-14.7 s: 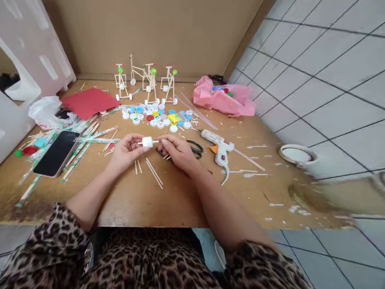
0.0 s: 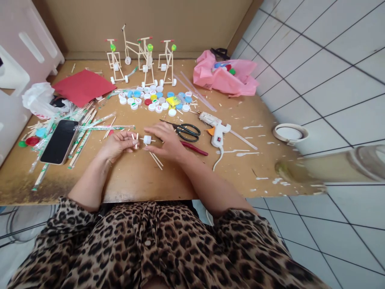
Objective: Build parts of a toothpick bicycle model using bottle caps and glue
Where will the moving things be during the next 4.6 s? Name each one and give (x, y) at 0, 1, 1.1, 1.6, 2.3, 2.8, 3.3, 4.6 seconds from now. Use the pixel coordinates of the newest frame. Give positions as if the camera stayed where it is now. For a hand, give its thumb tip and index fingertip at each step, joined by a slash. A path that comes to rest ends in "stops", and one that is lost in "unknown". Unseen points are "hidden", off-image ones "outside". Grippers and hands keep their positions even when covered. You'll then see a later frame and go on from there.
bunch of short wooden sticks: (135, 140) (140, 145) (125, 133) (105, 122) (129, 134) (129, 135) (125, 132) (104, 123)
left hand: (143, 144)/(137, 139) (145, 144)/(141, 145) (132, 130)/(128, 134) (111, 121)/(105, 121) (132, 136)/(129, 137) (132, 138)/(129, 139) (127, 135)/(125, 137) (106, 124)/(110, 129)
right hand: (140, 148)/(138, 132) (137, 158)/(134, 138) (140, 155)/(140, 123) (171, 116)/(170, 105) (178, 107)/(176, 108) (174, 150)/(176, 144) (180, 148)/(175, 142) (166, 125)/(163, 129)

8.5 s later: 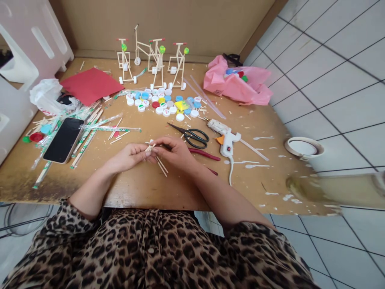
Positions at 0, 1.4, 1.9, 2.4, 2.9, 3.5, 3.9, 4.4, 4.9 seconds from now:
bunch of short wooden sticks: (149, 150) (127, 140) (146, 140) (154, 141) (155, 145) (154, 146) (141, 131) (111, 122) (110, 132)
left hand: (158, 156)/(156, 160) (134, 143)/(129, 145) (154, 143)/(152, 143) (160, 142)/(163, 142) (163, 146)/(165, 146) (161, 146)/(160, 145) (150, 133)/(146, 132) (115, 125)/(112, 123) (116, 137)/(112, 137)
right hand: (150, 149)/(148, 147) (134, 128)/(128, 128) (148, 148)/(148, 130) (149, 151)/(149, 133) (151, 153)/(148, 138) (149, 156)/(150, 129) (170, 136)/(167, 120) (169, 133)/(167, 122) (168, 135)/(166, 125)

